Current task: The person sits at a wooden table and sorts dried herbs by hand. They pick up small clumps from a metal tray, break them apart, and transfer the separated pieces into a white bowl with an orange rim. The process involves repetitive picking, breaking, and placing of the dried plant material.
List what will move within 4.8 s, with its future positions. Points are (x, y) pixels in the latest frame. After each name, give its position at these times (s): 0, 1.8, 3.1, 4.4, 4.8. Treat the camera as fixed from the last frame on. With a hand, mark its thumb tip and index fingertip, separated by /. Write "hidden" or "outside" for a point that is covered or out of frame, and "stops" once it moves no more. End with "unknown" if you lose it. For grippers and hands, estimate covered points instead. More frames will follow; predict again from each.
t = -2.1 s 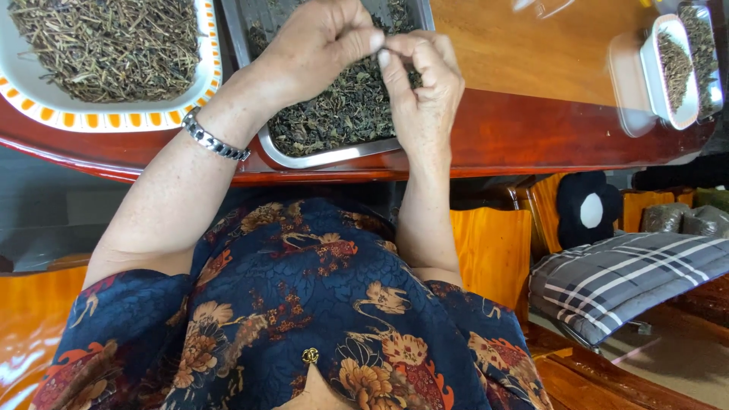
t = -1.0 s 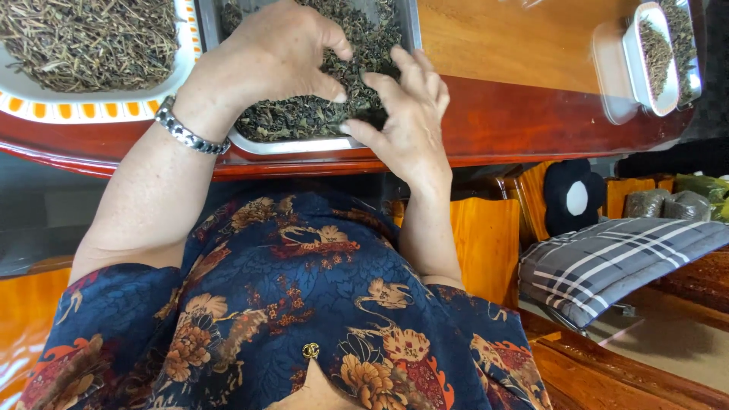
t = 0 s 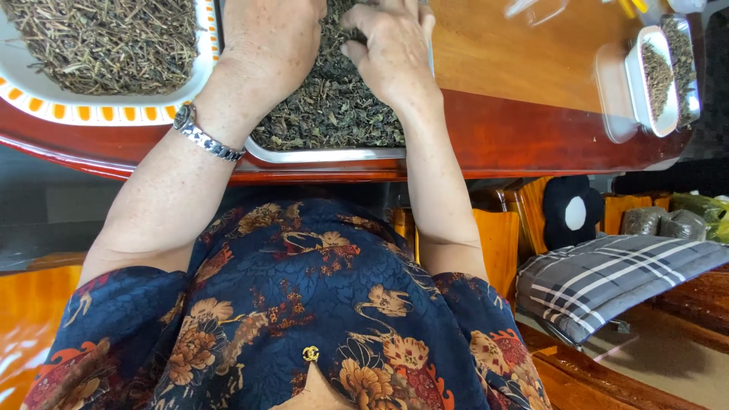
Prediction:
right hand: (342, 49)/(346, 30) (360, 17)/(370, 4) outside outside outside

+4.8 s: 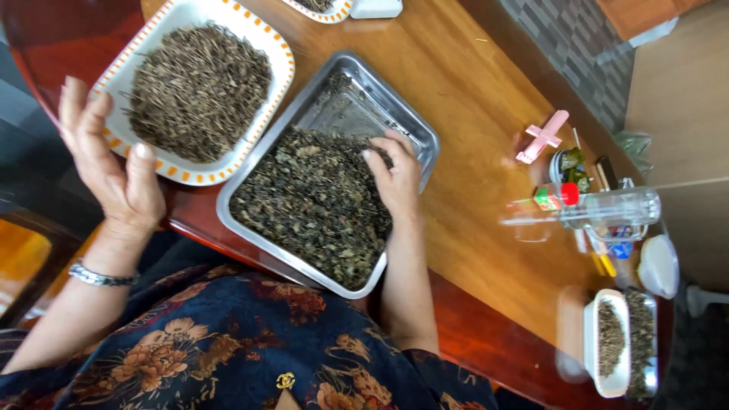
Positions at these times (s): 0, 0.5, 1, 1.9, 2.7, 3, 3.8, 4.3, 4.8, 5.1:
left hand: (145, 151)/(105, 98) (6, 33)/(23, 4) (100, 28)/(114, 8) (313, 157)/(320, 154) (321, 141)/(322, 162) (331, 158)/(333, 166) (330, 149)/(330, 156) (337, 168)/(326, 158) (328, 175)/(322, 164) (336, 167)/(326, 160)
right hand: (370, 154)/(373, 144) (413, 220)/(427, 213) (423, 237)/(426, 232) (371, 152)/(365, 146) (364, 168)/(362, 169) (346, 177)/(345, 173) (359, 173)/(364, 165) (347, 183)/(348, 187) (358, 174)/(358, 174) (356, 176)/(354, 177)

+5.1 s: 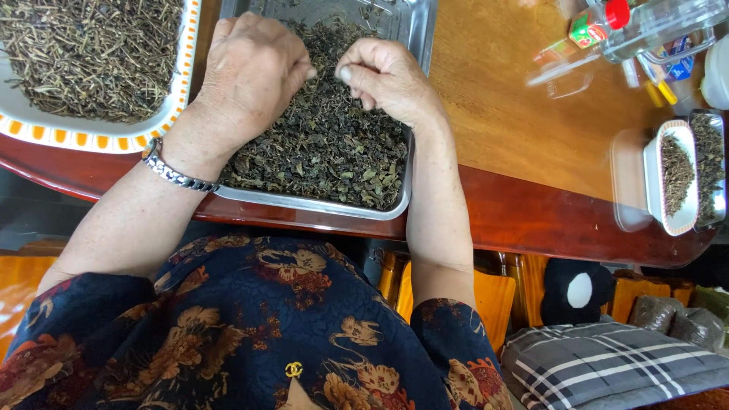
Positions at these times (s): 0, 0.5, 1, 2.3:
left hand: (313, 73)/(296, 68) (315, 77)/(306, 65) (345, 86)/(330, 73) (333, 70)/(324, 73)
right hand: (342, 75)/(340, 77) (338, 76)/(338, 77) (338, 68)/(338, 71) (337, 106)/(339, 99)

